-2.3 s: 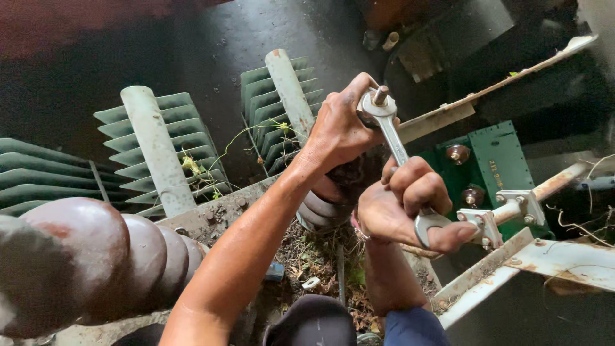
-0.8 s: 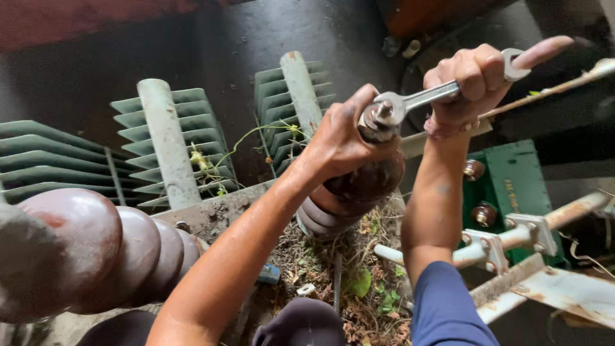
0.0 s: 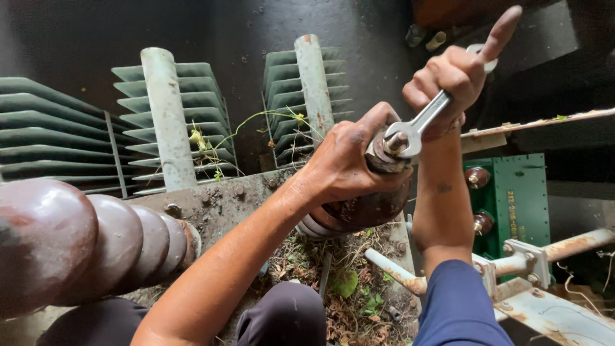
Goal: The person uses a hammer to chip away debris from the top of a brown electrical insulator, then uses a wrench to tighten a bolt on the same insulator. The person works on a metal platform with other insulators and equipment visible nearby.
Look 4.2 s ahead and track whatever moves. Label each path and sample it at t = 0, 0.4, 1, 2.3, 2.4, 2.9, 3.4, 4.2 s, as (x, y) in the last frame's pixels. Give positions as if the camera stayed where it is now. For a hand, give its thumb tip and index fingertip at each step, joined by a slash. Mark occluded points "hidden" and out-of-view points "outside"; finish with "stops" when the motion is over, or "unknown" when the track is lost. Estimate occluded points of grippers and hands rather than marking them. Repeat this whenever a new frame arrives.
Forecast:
silver open-end wrench: (437, 106) (445, 122) (465, 157) (433, 215) (434, 215) (416, 215) (523, 245) (432, 307)
metal hex nut: (394, 145) (398, 141) (406, 136) (393, 145) (392, 145) (393, 145) (387, 148) (387, 148)
left hand: (410, 173)/(394, 133) (408, 171)/(390, 134) (412, 165)/(397, 133) (404, 177)/(401, 140) (402, 176)/(401, 138) (401, 181)/(396, 138) (399, 176)/(394, 139) (346, 237)/(358, 231)
right hand: (535, 27)/(485, 94) (540, 59)/(491, 113) (579, 165)/(510, 193) (517, 329)/(453, 272) (476, 345)/(436, 287) (392, 320)/(431, 298) outside/(492, 335) outside

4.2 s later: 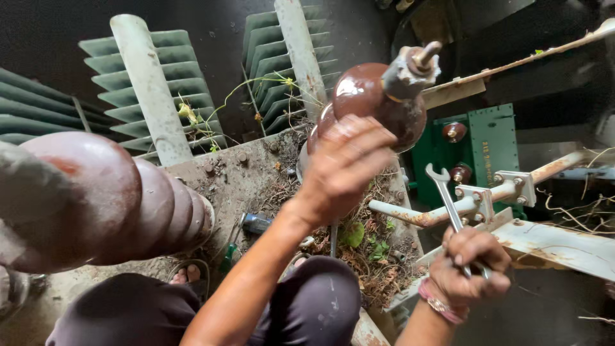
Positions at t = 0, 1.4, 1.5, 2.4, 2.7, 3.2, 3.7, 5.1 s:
silver open-end wrench: (455, 219) (455, 39) (451, 33) (440, 20) (442, 24) (444, 23) (453, 30) hidden
left hand: (380, 160)/(394, 149) (436, 100)/(405, 68) (442, 103)/(404, 70) (430, 81)/(415, 51) (427, 77)/(413, 52) stops
right hand: (517, 296)/(469, 269) (433, 42)/(457, 42) (428, 49)/(446, 38) outside outside/(463, 1) outside/(466, 4) outside/(478, 16) unknown

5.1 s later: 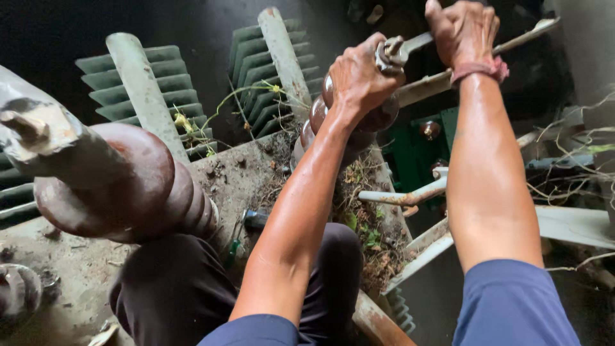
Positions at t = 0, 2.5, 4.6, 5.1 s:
silver open-end wrench: hidden (463, 38) (286, 217) (270, 232)
left hand: (400, 68)/(389, 48) (405, 82)/(390, 48) (268, 152)/(268, 157) (244, 251)/(249, 241)

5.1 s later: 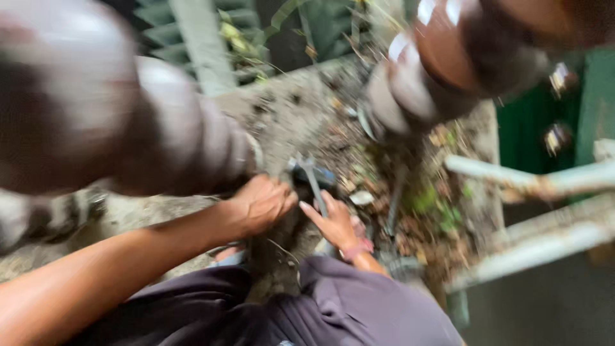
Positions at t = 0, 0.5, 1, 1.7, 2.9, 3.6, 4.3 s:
silver open-end wrench: (316, 189) (327, 184) (334, 186) (284, 183) (393, 198) (397, 214) (342, 334)
blue-headed hammer: (309, 179) (309, 179) (309, 179) (309, 179) (307, 183) (305, 182) (252, 219)
green-handled screwdriver: (272, 204) (272, 204) (272, 204) (272, 204) hidden (386, 257) outside
left hand: (281, 209)/(289, 198) (170, 216)/(170, 210) outside (69, 206)/(62, 202) (300, 219)/(291, 209) (306, 222)/(292, 216) (250, 248)/(225, 257)
right hand: (305, 206)/(318, 206) (313, 202)/(327, 203) (317, 197)/(333, 194) (277, 198)/(290, 200) (379, 201)/(394, 210) (380, 207)/(399, 217) (330, 344)/outside

